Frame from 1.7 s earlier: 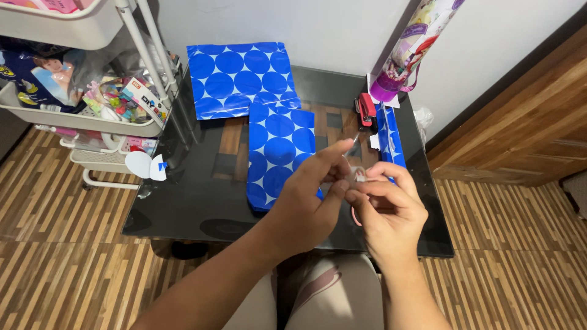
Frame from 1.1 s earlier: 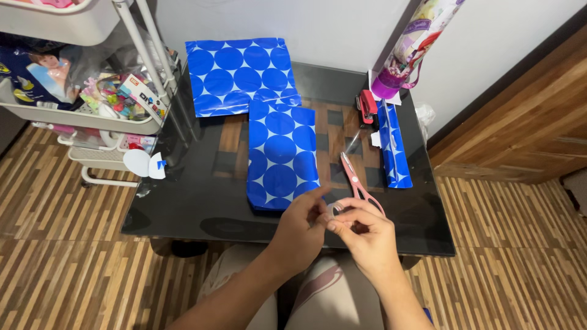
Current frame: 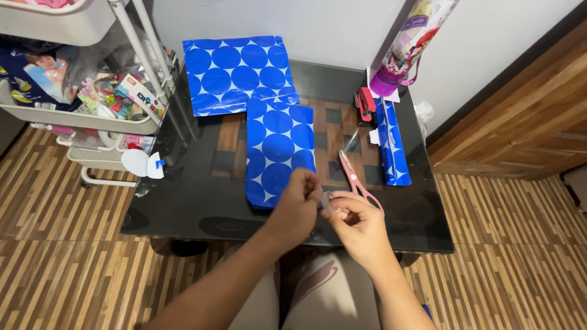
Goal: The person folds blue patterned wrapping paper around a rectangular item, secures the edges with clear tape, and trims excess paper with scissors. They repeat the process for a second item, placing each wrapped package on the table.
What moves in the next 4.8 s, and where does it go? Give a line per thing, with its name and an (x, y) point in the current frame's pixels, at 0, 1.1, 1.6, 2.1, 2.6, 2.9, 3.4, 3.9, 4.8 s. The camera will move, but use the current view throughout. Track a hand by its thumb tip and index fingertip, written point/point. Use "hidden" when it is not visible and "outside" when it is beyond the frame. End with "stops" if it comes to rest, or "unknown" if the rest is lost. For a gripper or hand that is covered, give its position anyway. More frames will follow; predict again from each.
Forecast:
small roll of clear tape: (326, 200) (341, 197) (337, 187) (334, 179) (319, 177) (323, 180) (346, 177) (325, 171) hidden
pink-handled scissors: (354, 180) (354, 180) (354, 180) (354, 180) (358, 182) (356, 182) (391, 173) (397, 193) (383, 195)
left hand: (320, 190)/(318, 183) (342, 203)/(337, 183) (332, 177)/(341, 160) (334, 190)/(349, 138) (321, 179)/(340, 133) (322, 186)/(342, 135) (346, 189)/(358, 119) (320, 182)/(358, 121) (323, 186)/(367, 132)
right hand: (326, 214)/(329, 206) (344, 207)/(344, 201) (337, 199)/(335, 195) (328, 200)/(324, 188) (368, 215)/(379, 205) (360, 217)/(377, 210) (385, 195)/(394, 196) (419, 231)/(431, 222) (403, 230)/(423, 223)

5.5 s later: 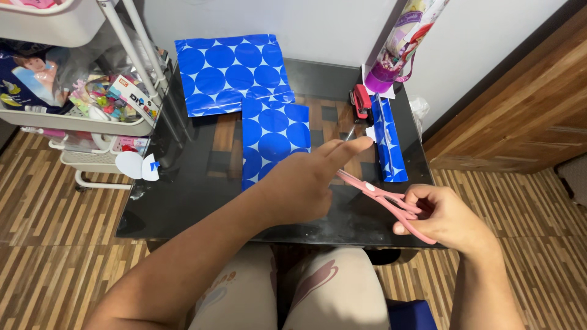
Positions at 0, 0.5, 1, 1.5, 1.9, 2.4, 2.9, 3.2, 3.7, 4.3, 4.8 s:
pink-handled scissors: (376, 193) (364, 195) (354, 187) (325, 227) stops
narrow blue dotted paper package: (275, 147) (275, 147) (275, 147) (275, 147) (238, 150) (233, 149) (230, 148) (253, 157) (272, 156) (278, 164) (267, 169)
left hand: (320, 191)/(368, 139) (326, 206)/(358, 167) (336, 231)/(364, 202) (312, 209)/(304, 181) (238, 209)/(228, 181) (235, 195)/(225, 173) (266, 174)/(249, 142) (291, 167)/(277, 126) (303, 164)/(290, 111) (294, 155)/(297, 107) (295, 157)/(289, 107)
right hand: (396, 230)/(415, 220) (376, 219)/(386, 218) (363, 215)/(374, 210) (336, 199)/(340, 190) (264, 214)/(257, 180) (272, 192)/(272, 187) (288, 178)/(297, 158) (305, 175)/(302, 155) (316, 153)/(321, 142) (327, 150)/(320, 148) (315, 145)/(315, 149)

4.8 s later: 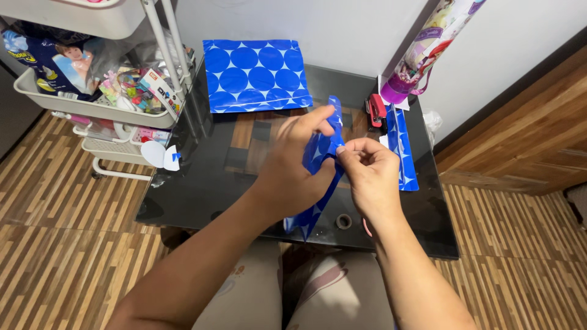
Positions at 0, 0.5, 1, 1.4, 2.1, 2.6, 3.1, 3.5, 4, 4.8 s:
narrow blue dotted paper package: (323, 163) (328, 174) (327, 171) (318, 189) (330, 177) (334, 191) (340, 192) (326, 195) stops
left hand: (324, 159)/(328, 110) (335, 154)/(338, 115) (332, 172)/(352, 118) (335, 169)/(358, 119) (320, 160)/(318, 102) (317, 155)/(317, 95) (312, 159)/(309, 98) (307, 156)/(308, 95) (312, 154)/(316, 94) (298, 135)/(313, 96)
right hand: (340, 149)/(340, 154) (338, 155)/(336, 156) (341, 156)/(338, 154) (338, 162)/(339, 150) (332, 153)/(326, 134) (325, 139)/(326, 130) (319, 148)/(312, 139) (314, 145)/(316, 138) (317, 140)/(316, 141) (319, 142)/(323, 144)

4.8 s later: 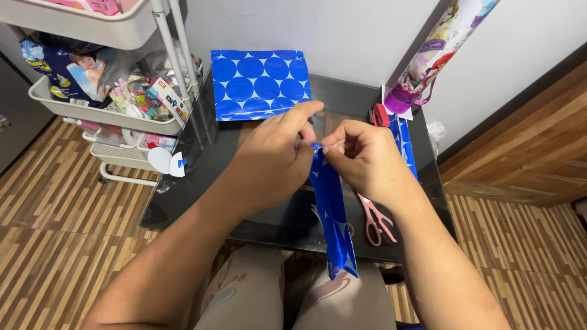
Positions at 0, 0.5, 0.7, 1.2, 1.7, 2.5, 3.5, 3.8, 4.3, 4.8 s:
narrow blue dotted paper package: (330, 204) (331, 205) (329, 205) (328, 205) (309, 207) (319, 207) (317, 209) (326, 209) (322, 211) (312, 208)
left hand: (303, 144)/(319, 107) (316, 144)/(332, 108) (315, 149)/(330, 106) (320, 148)/(332, 106) (323, 146)/(338, 112) (320, 164)/(320, 152) (316, 150)/(314, 146) (311, 144)/(315, 151) (312, 145)/(316, 130) (311, 154)/(307, 155)

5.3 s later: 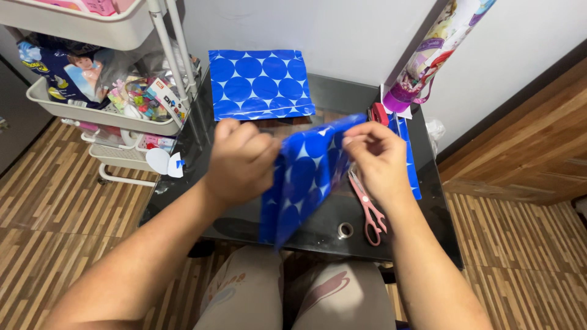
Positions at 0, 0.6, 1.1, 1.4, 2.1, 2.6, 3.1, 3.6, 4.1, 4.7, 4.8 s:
narrow blue dotted paper package: (305, 176) (302, 181) (310, 184) (315, 170) (320, 161) (318, 157) (313, 138) (327, 131) (362, 124) (338, 142) (345, 145)
left hand: (269, 158)/(277, 146) (250, 181)/(261, 176) (256, 197)/(264, 188) (253, 180)/(247, 161) (260, 174)/(260, 177) (253, 165)/(250, 168) (235, 158)/(237, 154) (312, 172)/(333, 153) (315, 165)/(325, 160) (304, 207)/(313, 199) (307, 212)/(316, 203)
right hand: (347, 143)/(348, 139) (373, 144)/(367, 142) (385, 141)/(382, 145) (392, 141)/(389, 146) (396, 154)/(391, 153) (388, 157)/(390, 162) (374, 157)/(379, 147) (335, 167)/(338, 157) (338, 172)/(342, 163) (330, 214)/(324, 204) (334, 221)/(328, 211)

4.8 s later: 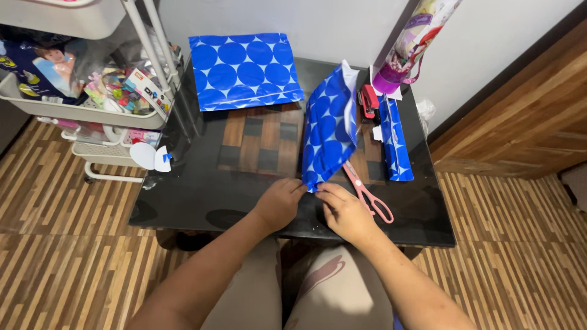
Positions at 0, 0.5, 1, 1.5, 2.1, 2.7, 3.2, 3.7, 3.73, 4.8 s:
small roll of clear tape: (337, 214) (337, 214) (337, 204) (341, 189) (343, 185) (338, 188) (324, 194) (319, 197) (318, 196) (308, 194)
pink-handled scissors: (360, 187) (360, 187) (360, 187) (360, 187) (360, 187) (360, 187) (360, 187) (360, 187) (360, 187) (375, 210)
narrow blue dotted paper package: (329, 126) (350, 146) stops
left hand: (297, 198)/(306, 189) (318, 213)/(320, 203) (326, 204)/(326, 205) (339, 199)/(338, 189) (334, 198)/(334, 177) (328, 191)/(328, 188) (314, 185)/(315, 186) (320, 197)/(314, 177) (320, 199)/(315, 177) (310, 199)/(304, 173)
right hand: (325, 205)/(318, 195) (354, 223)/(352, 219) (340, 218)/(338, 211) (351, 204)/(360, 177) (341, 196)/(354, 185) (334, 199)/(342, 189) (327, 209)/(327, 200) (320, 213)/(320, 204) (320, 214)/(319, 204) (376, 227)/(388, 222)

